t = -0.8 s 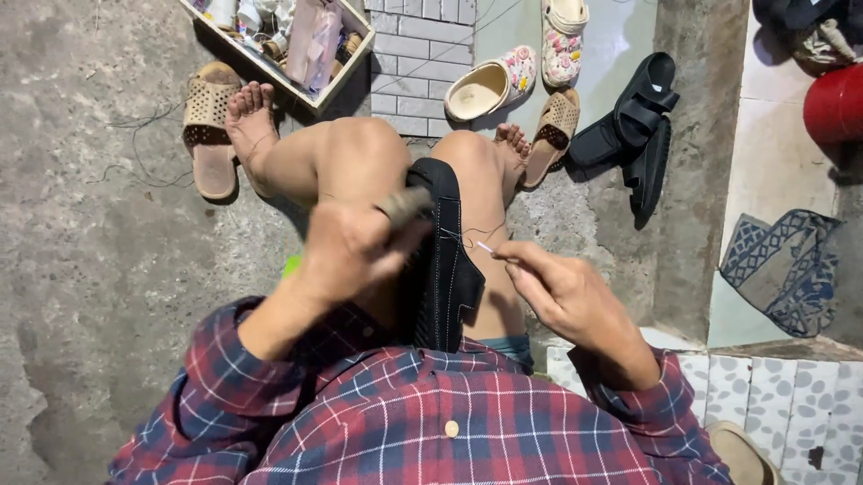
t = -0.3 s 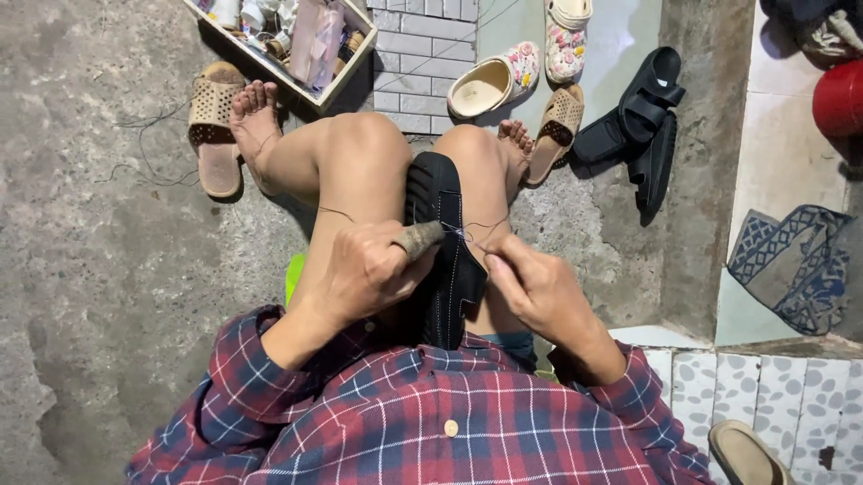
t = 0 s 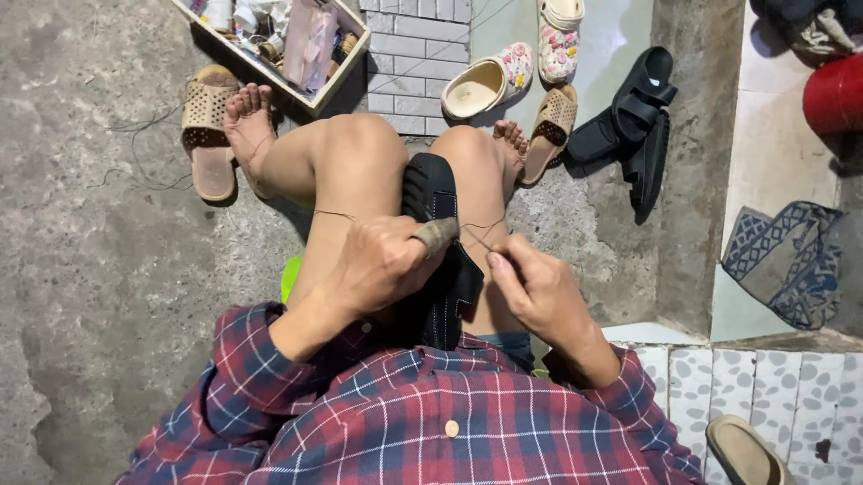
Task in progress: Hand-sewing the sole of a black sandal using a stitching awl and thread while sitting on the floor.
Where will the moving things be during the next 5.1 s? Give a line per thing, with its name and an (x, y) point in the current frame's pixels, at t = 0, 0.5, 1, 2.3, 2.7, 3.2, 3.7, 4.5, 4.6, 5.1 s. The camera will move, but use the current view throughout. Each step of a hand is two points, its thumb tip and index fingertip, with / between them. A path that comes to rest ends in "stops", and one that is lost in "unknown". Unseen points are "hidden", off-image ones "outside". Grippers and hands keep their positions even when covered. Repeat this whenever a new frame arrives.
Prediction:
stitching awl with wooden handle: (491, 249) (475, 249) (475, 255) (490, 267) (492, 241) (472, 257) (471, 259) (460, 250) (458, 247) (467, 251)
black sandal with white stitching: (440, 253) (436, 253) (432, 252) (428, 262) (434, 260) (427, 268) stops
dark sewing thread: (473, 229) (457, 231) (454, 232) (436, 248) (429, 237) (412, 232) (408, 235) (408, 235) (403, 234) (413, 238)
left hand: (442, 236)/(424, 249) (417, 259)/(390, 272) (425, 267)/(398, 276) (412, 84)/(426, 118) (376, 3)/(388, 32) (390, 222)/(394, 147) (418, 280)/(418, 176) (416, 266)/(386, 225) (388, 261)/(356, 268) (393, 247)/(388, 246)
right hand: (494, 261)/(491, 260) (476, 255)/(479, 256) (480, 261)/(480, 259) (461, 286)/(456, 277) (463, 252)/(459, 244) (481, 273)/(448, 236) (480, 272)/(442, 240) (455, 262)/(425, 241) (454, 258)/(424, 239) (463, 255)/(431, 241)

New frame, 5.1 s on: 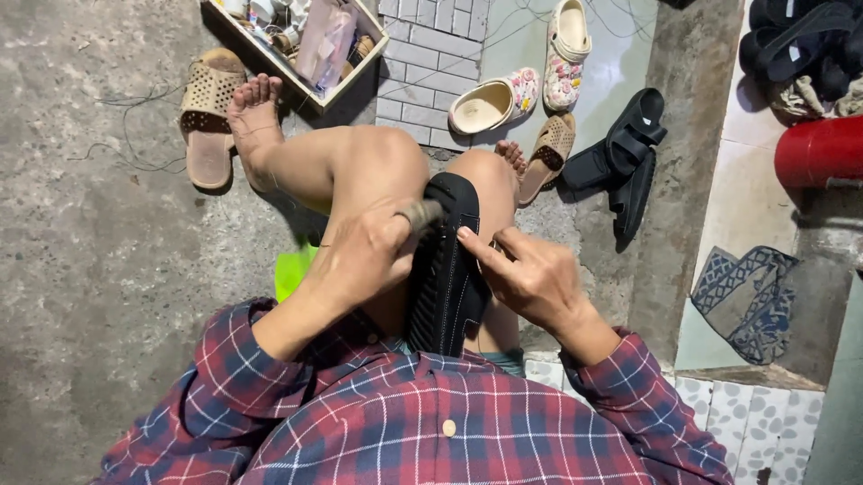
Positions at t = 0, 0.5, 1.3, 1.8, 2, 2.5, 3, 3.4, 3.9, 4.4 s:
stitching awl with wooden handle: (494, 245) (500, 249) (509, 255) (643, 253) (716, 251) (547, 255) (562, 241) (530, 242) (527, 238) hidden
black sandal with white stitching: (445, 264) (450, 262) (467, 256) (480, 256) (480, 256) (494, 260) (499, 265) (485, 261) (480, 263) (473, 244)
dark sewing thread: (438, 229) (458, 236) (486, 235) (510, 238) (549, 228) (514, 226) (489, 216) (474, 208) (471, 214) hidden
left hand: (420, 236)/(414, 235) (402, 191)/(393, 203) (460, 244)/(472, 235) (459, 251)/(428, 258) (413, 247)/(383, 252) (462, 85)/(479, 130) (403, 0)/(397, 53) (449, 190)/(450, 121) (478, 251)/(482, 164) (472, 229)/(472, 148)
right hand: (488, 249)/(459, 233) (556, 290)/(524, 256) (512, 262)/(509, 260) (650, 242)/(622, 236) (722, 227)/(725, 213) (530, 262)/(529, 261) (544, 235)/(536, 221) (538, 255)/(508, 215) (542, 251)/(501, 218) (513, 228)/(488, 199)

